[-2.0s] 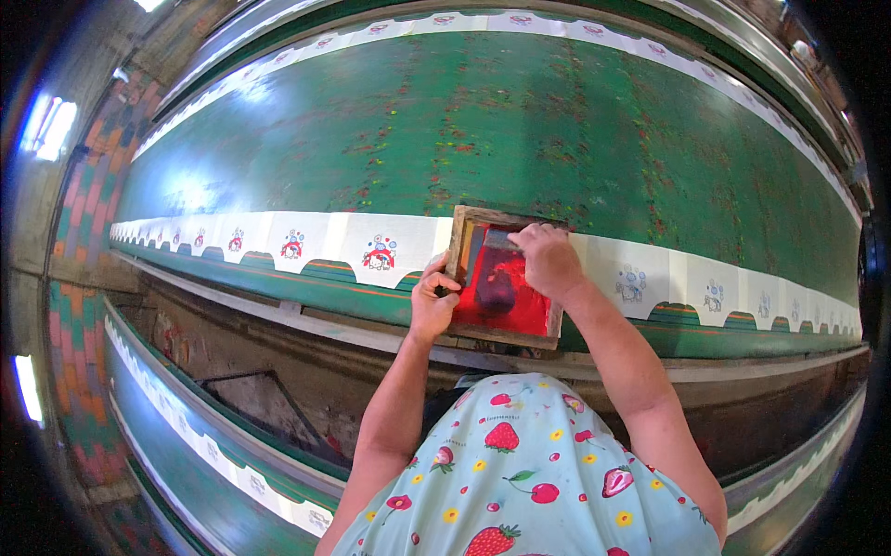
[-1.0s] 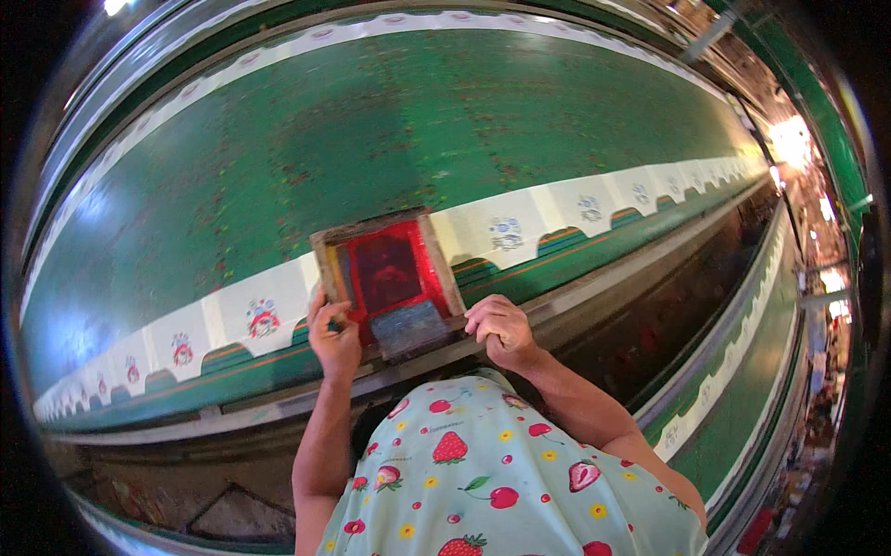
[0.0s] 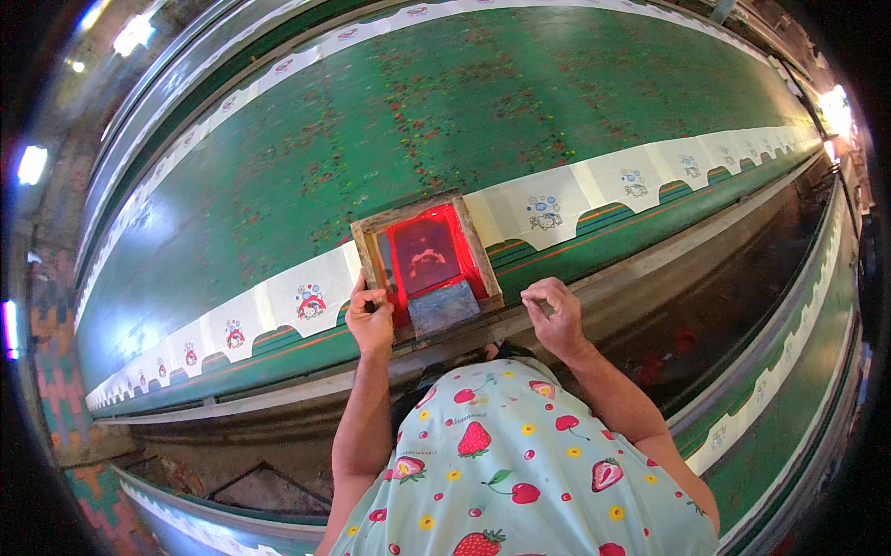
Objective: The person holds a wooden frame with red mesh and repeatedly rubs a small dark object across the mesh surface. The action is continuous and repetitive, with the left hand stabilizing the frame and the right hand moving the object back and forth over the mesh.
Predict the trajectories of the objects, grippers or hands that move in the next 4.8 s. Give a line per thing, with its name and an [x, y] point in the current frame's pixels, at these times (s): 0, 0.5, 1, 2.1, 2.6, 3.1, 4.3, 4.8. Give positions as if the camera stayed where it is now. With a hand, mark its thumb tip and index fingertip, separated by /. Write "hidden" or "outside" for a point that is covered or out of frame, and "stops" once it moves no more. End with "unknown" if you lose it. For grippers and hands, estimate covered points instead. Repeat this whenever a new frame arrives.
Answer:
wooden printing frame with red mesh: [427, 267] [427, 268] [426, 268] [434, 264] [435, 261] [536, 228] [535, 233] [544, 223]
small dark gray squeegee: [444, 309] [444, 309] [440, 309] [439, 305] [456, 309] [558, 271] [563, 264] [535, 188]
left hand: [388, 304]/[382, 294] [387, 307]/[383, 300] [386, 308]/[383, 302] [392, 297]/[380, 276] [399, 300]/[396, 284] [494, 265]/[496, 254] [501, 271]/[498, 263] [510, 263]/[512, 256]
right hand: [527, 296]/[528, 294] [515, 300]/[508, 293] [448, 329]/[443, 315] [455, 316]/[441, 305] [500, 300]/[499, 278] [599, 269]/[598, 249] [578, 277]/[566, 269] [559, 188]/[538, 181]

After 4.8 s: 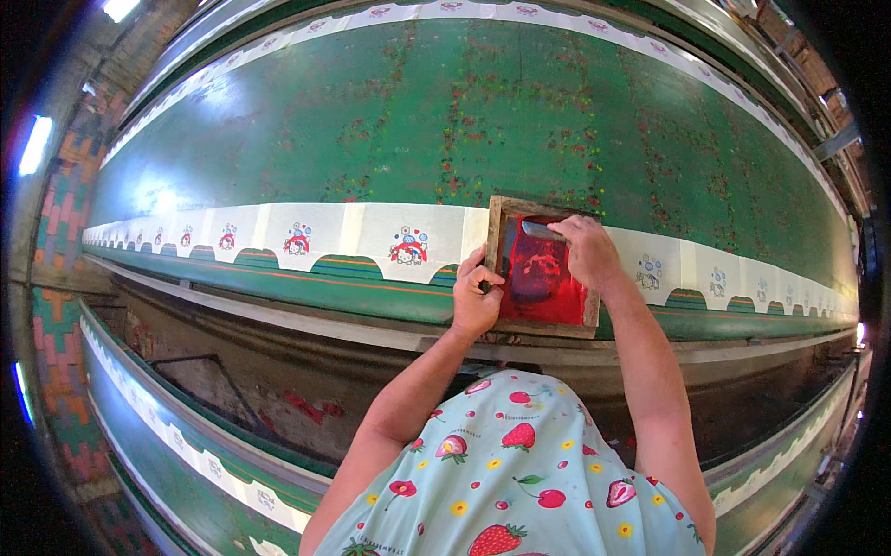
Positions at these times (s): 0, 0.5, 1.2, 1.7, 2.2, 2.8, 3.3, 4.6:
wooden printing frame with red mesh: [543, 267] [544, 268] [588, 273] [634, 281] [636, 281] [630, 278] [635, 280] [638, 280]
small dark gray squeegee: [547, 231] [535, 314] [597, 322] [646, 326] [649, 324] [645, 320] [649, 268] [651, 323]
left hand: [493, 288]/[497, 284] [495, 289]/[500, 273] [532, 292]/[541, 284] [582, 299]/[586, 293] [578, 296]/[581, 293] [591, 297]/[594, 293] [593, 286]/[595, 277] [586, 301]/[595, 287]
right hand: [572, 242]/[554, 225] [553, 333]/[540, 312] [622, 339]/[630, 320] [666, 347]/[673, 330] [664, 348]/[671, 334] [650, 337]/[642, 322] [665, 271]/[653, 262] [673, 332]/[680, 314]

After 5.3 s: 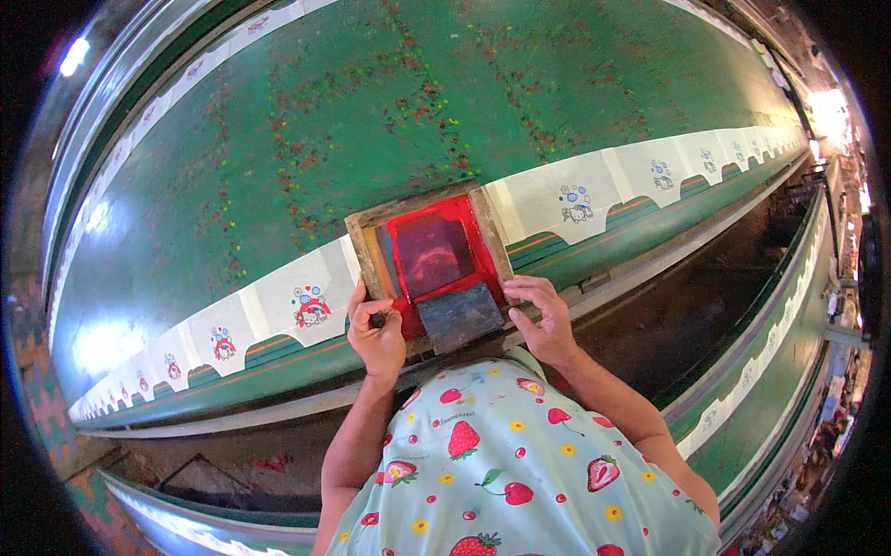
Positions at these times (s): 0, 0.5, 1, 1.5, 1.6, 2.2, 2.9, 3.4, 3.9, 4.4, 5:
wooden printing frame with red mesh: [433, 267] [438, 265] [441, 261] [445, 262] [447, 262] [445, 262] [462, 256] [564, 219] stops
small dark gray squeegee: [459, 317] [467, 314] [461, 304] [462, 301] [447, 273] [450, 285] [490, 307] [593, 264] [597, 262] [596, 256] [573, 198]
left hand: [392, 311]/[387, 306] [392, 313]/[388, 308] [402, 305]/[400, 304] [408, 301]/[406, 300] [408, 301]/[406, 299] [408, 301]/[406, 300] [416, 299]/[417, 301] [525, 258]/[529, 257] [521, 260]/[524, 258] [532, 254]/[535, 251] [529, 253]/[532, 252]
right hand: [512, 314]/[508, 294] [517, 317]/[513, 302] [485, 328]/[464, 315] [489, 294]/[471, 291] [476, 266]/[457, 262] [472, 293]/[451, 280] [537, 295]/[537, 274] [626, 263]/[626, 244] [626, 265]/[632, 245] [608, 273]/[593, 258] [597, 195]/[578, 186]

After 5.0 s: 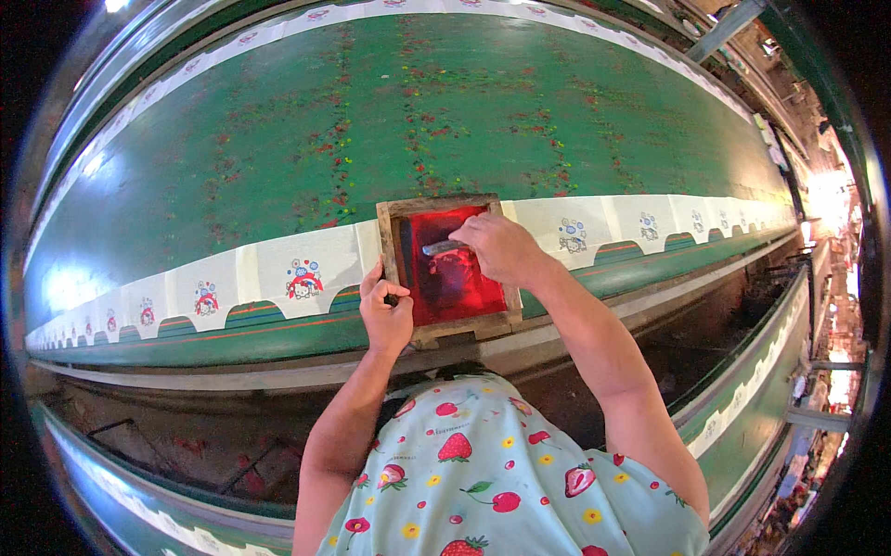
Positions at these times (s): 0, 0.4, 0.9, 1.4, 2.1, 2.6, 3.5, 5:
wooden printing frame with red mesh: [448, 268] [440, 268] [441, 267] [445, 268] [538, 249] [563, 246] stops
small dark gray squeegee: [447, 247] [444, 235] [456, 309] [463, 317] [558, 293] [583, 288] [588, 280] [586, 274]
left hand: [402, 297]/[402, 295] [392, 302]/[394, 299] [394, 302]/[396, 285] [395, 280]/[395, 257] [490, 255]/[493, 248] [511, 259]/[515, 248] [517, 262]/[518, 260] [519, 271]/[518, 246]
right hand: [478, 248]/[458, 236] [466, 250]/[446, 234] [469, 331]/[454, 315] [495, 325]/[495, 303] [585, 308]/[590, 287] [612, 304]/[614, 285] [595, 307]/[585, 289] [588, 289]/[576, 275]

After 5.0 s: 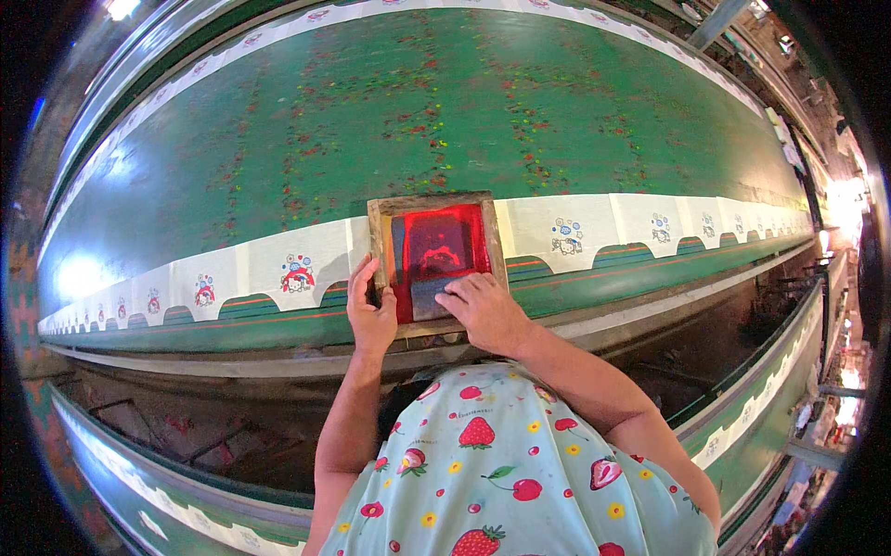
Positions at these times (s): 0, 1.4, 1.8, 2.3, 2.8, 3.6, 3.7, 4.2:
wooden printing frame with red mesh: [437, 263] [554, 246] [558, 246] [553, 246] [558, 249] [556, 248] [556, 246] [572, 243]
small dark gray squeegee: [441, 299] [575, 291] [581, 290] [579, 289] [570, 235] [575, 278] [576, 288] [589, 289]
left hand: [385, 290]/[378, 263] [502, 277]/[504, 267] [499, 280]/[500, 270] [510, 276]/[513, 275] [517, 278]/[519, 274] [515, 275]/[518, 272] [514, 274]/[517, 270] [522, 271]/[527, 268]
right hand: [457, 315]/[442, 298] [607, 308]/[610, 288] [614, 308]/[617, 291] [586, 310]/[576, 293] [592, 239]/[575, 231] [584, 295]/[572, 278] [586, 307]/[572, 289] [623, 294]/[626, 275]

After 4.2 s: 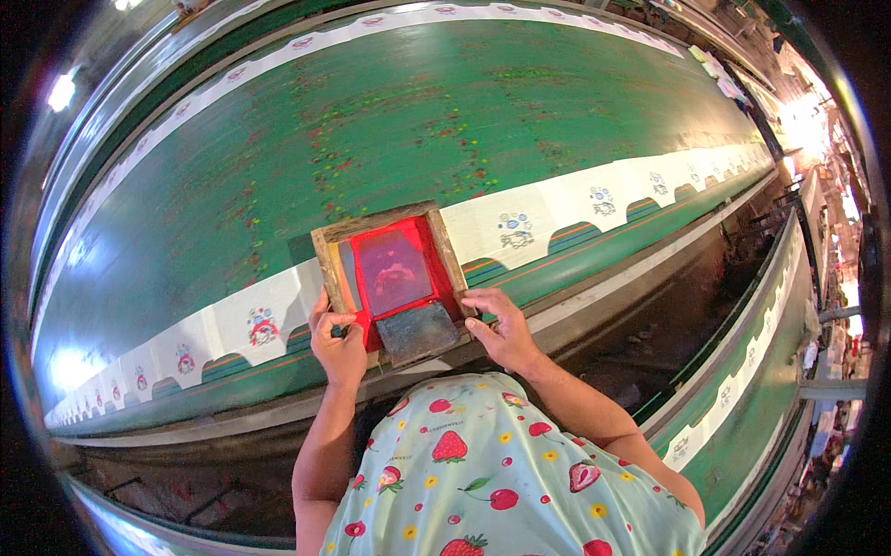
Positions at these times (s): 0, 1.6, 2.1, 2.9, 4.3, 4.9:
wooden printing frame with red mesh: [391, 284] [507, 248] [507, 245] [502, 248] [582, 215] [596, 211]
small dark gray squeegee: [416, 331] [538, 279] [532, 252] [516, 226] [613, 249] [629, 240]
left hand: [354, 323]/[351, 321] [472, 286]/[471, 285] [470, 283]/[469, 282] [468, 288]/[468, 285] [544, 248]/[547, 244] [554, 247]/[556, 241]
right hand: [468, 325]/[465, 303] [557, 298]/[541, 284] [552, 248]/[534, 242] [534, 238]/[515, 226] [632, 256]/[632, 237] [649, 247]/[648, 235]

